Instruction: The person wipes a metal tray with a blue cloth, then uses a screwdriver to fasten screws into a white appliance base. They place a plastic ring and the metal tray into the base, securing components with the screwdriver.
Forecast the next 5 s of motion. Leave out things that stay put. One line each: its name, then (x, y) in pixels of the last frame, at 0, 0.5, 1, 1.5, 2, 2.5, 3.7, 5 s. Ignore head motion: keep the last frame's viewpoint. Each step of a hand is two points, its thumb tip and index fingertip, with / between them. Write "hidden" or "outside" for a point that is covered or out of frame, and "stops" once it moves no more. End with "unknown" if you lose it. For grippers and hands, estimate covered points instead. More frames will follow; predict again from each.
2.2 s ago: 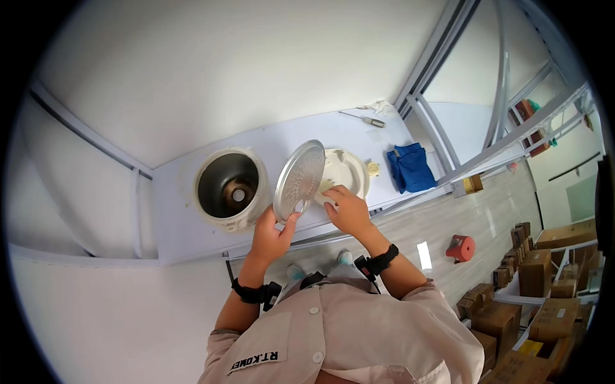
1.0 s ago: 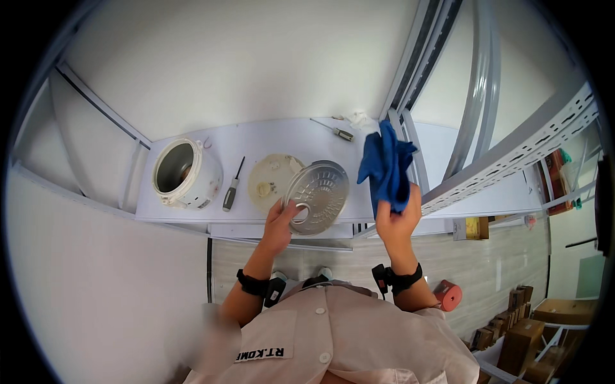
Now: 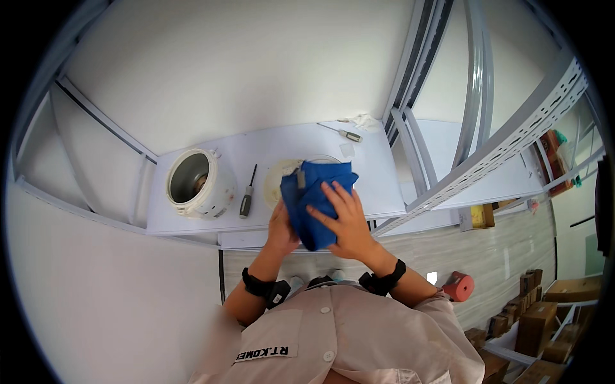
round metal tray: (318, 192) (300, 216) (306, 218) (289, 222) (293, 235) (296, 225) (294, 201) (338, 209)
blue cloth: (316, 201) (315, 194) (362, 199) (317, 210) (296, 215) (300, 210) (326, 208) (379, 193)
left hand: (283, 197)/(296, 187) (280, 204)/(293, 194) (281, 217)/(276, 195) (249, 200)/(296, 189) (273, 218)/(299, 206) (282, 217)/(304, 198) (275, 203)/(295, 186) (312, 218)/(306, 191)
right hand: (329, 238)/(307, 209) (327, 228)/(306, 199) (357, 207)/(351, 197) (316, 233)/(323, 200) (307, 243)/(286, 218) (317, 232)/(289, 205) (346, 225)/(324, 206) (373, 193)/(369, 187)

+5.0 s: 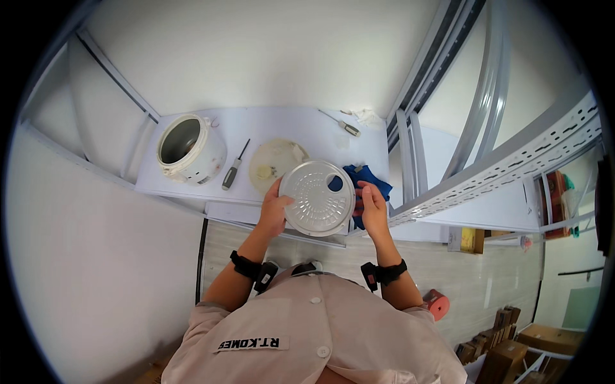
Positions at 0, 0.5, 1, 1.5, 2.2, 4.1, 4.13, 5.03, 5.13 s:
round metal tray: (317, 198) (298, 190) (277, 170) stops
large grey-handled screwdriver with black shaft: (235, 165) (235, 165) (235, 165) (235, 165) (238, 164) (192, 191) (189, 192) (168, 211) (174, 212)
left hand: (290, 201)/(291, 173) (275, 201)/(266, 184) (258, 182)/(248, 168) (262, 178)/(253, 165) (243, 185)/(243, 172) (211, 203)/(218, 194) (209, 205)/(215, 195) (194, 195)/(198, 185) (196, 197)/(201, 186)
right hand: (358, 189)/(357, 182) (329, 190)/(334, 174) (304, 179)/(311, 160) (306, 180)/(314, 163) (298, 186)/(301, 168) (209, 217)/(210, 189) (205, 218)/(207, 191) (185, 238)/(189, 214) (190, 240)/(196, 215)

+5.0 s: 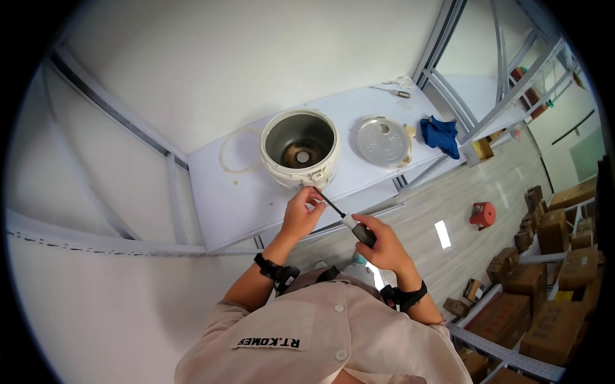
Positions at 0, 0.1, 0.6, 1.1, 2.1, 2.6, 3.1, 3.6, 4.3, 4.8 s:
large grey-handled screwdriver with black shaft: (349, 221) (356, 217) (370, 212) (365, 208) (363, 205) (361, 208) (363, 208) (363, 209) (361, 206) (357, 209)
left hand: (323, 204)/(320, 192) (328, 204)/(325, 191) (354, 198)/(352, 193) (356, 195)/(355, 196) (361, 205)/(361, 202) (359, 209)/(361, 201) (360, 207)/(362, 197) (361, 209)/(363, 190) (360, 215)/(361, 197) (356, 207)/(355, 201)
right hand: (361, 245)/(355, 215) (365, 243)/(362, 213) (378, 236)/(375, 208) (374, 233)/(372, 206) (368, 224)/(370, 204) (376, 219)/(373, 209) (367, 231)/(379, 215) (376, 223)/(365, 219) (380, 214)/(369, 212) (362, 229)/(369, 214)

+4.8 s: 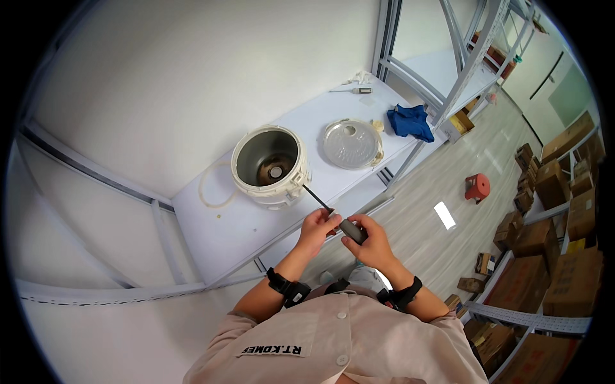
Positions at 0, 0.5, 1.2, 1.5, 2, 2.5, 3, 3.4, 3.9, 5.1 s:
large grey-handled screwdriver with black shaft: (337, 218) (337, 218) (336, 218) (338, 213) (340, 216) (340, 221) (366, 209) (380, 189) (403, 144) (376, 144)
left hand: (336, 216)/(336, 209) (334, 218)/(336, 206) (333, 217)/(333, 199) (338, 218)/(337, 207) (306, 197)/(312, 188) (300, 189)/(304, 188) (317, 195)/(321, 192) (340, 186)/(340, 183) (353, 155)/(350, 153) (342, 168)/(336, 163)
right hand: (345, 237)/(349, 220) (351, 234)/(345, 226) (347, 236)/(344, 225) (348, 230)/(348, 220) (350, 230)/(347, 221) (351, 236)/(350, 225) (375, 228)/(374, 216) (390, 205)/(389, 194) (412, 157)/(410, 149) (387, 160)/(375, 145)

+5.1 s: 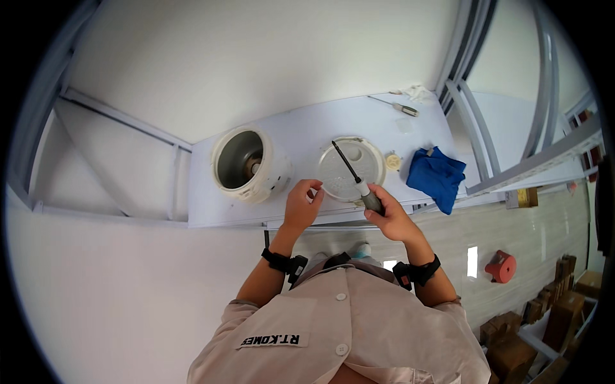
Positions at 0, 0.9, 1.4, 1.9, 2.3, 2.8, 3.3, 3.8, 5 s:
large grey-handled screwdriver with black shaft: (363, 188) (291, 186) (291, 183) (292, 179) (291, 179) (296, 185) (331, 191) (383, 180) (373, 159)
small white plastic cover: (256, 194) (256, 194) (260, 196) (263, 197) (263, 197) (270, 203) (302, 209) (356, 185) (358, 168)
left hand: (322, 191)/(319, 184) (254, 194)/(262, 195) (261, 194)/(267, 197) (263, 194)/(268, 198) (263, 194)/(269, 197) (269, 200)/(276, 201) (301, 211)/(301, 205) (350, 197)/(351, 183) (356, 179)/(348, 155)
right hand: (364, 212)/(362, 189) (278, 195)/(282, 184) (277, 190)/(283, 186) (278, 187)/(284, 186) (278, 186)/(283, 185) (284, 193)/(289, 192) (317, 200)/(321, 193) (368, 194)/(373, 183) (369, 174)/(374, 159)

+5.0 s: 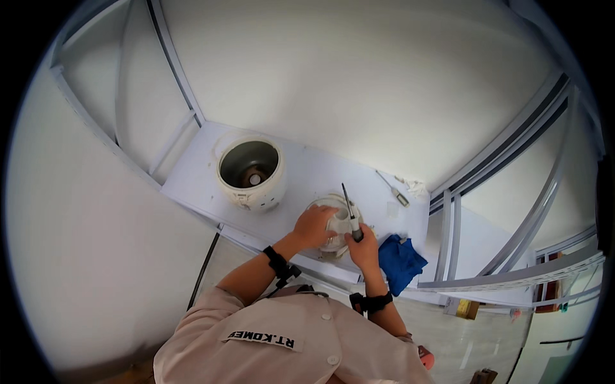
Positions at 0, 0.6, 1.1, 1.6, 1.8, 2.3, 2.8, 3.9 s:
large grey-handled screwdriver with black shaft: (355, 224) (373, 238) (396, 255) (388, 253) (389, 246) stops
left hand: (332, 233)/(335, 210) (336, 235)/(339, 223) (363, 258)/(371, 251) (370, 268)/(378, 261) (367, 260)/(374, 254) (355, 254)/(361, 248) (308, 227)/(313, 219) (241, 182)/(233, 157)
right hand: (345, 234)/(355, 224) (364, 249)/(376, 239) (386, 267)/(401, 257) (380, 265)/(392, 256) (381, 258)/(394, 250) (382, 252)/(396, 241) (327, 235)/(329, 225) (256, 195)/(282, 171)

